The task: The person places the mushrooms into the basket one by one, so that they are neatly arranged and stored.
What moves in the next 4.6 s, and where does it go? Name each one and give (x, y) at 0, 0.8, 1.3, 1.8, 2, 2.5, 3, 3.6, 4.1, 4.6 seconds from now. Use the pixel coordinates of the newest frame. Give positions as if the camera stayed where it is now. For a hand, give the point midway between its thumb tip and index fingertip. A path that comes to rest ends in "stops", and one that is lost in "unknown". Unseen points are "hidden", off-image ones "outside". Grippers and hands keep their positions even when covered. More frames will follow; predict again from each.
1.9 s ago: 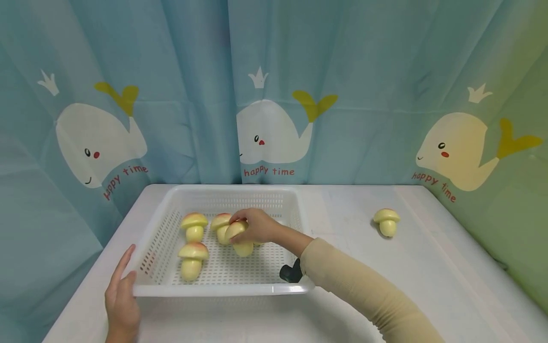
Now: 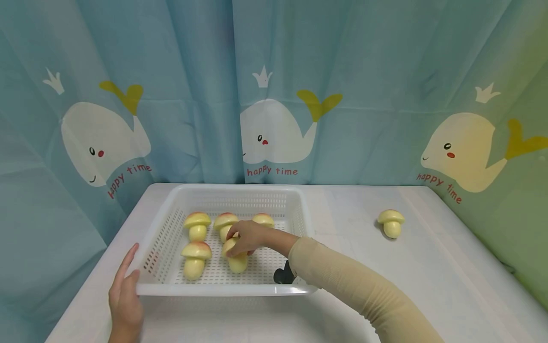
right hand: (226, 250) (227, 247) (237, 226) (259, 210) (269, 208) (291, 203) (316, 194) (346, 193) (367, 196) (383, 202)

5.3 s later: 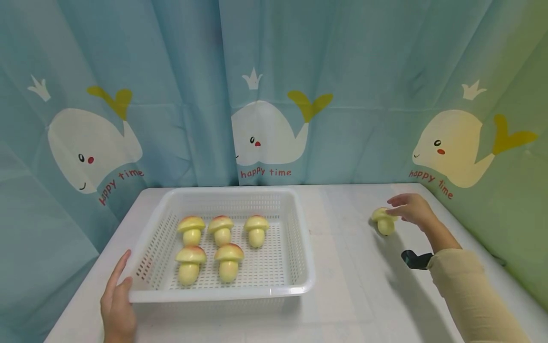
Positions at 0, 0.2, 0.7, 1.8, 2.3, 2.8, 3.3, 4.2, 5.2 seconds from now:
yellow toy mushroom with reddish cap: (384, 221) (384, 221) (384, 221) (383, 221) (377, 219) (367, 219) (362, 220) (346, 221) (306, 225)
right hand: (387, 208) (387, 211) (382, 211) (377, 216) (370, 212) (360, 211) (354, 213) (337, 215) (301, 219)

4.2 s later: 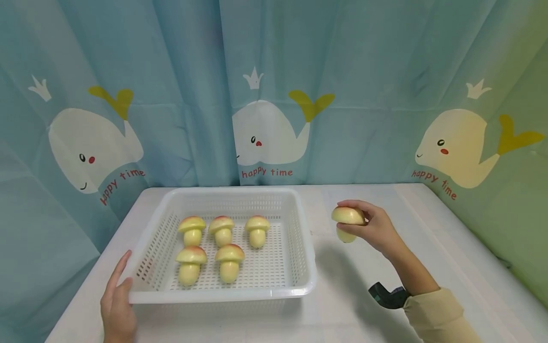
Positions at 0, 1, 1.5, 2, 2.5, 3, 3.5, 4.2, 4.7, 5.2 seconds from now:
yellow toy mushroom with reddish cap: (348, 223) (307, 228) (288, 236) (277, 238) (272, 242) (264, 256) (265, 260) stops
right hand: (339, 216) (302, 220) (280, 227) (268, 229) (262, 235) (255, 247) (254, 253) stops

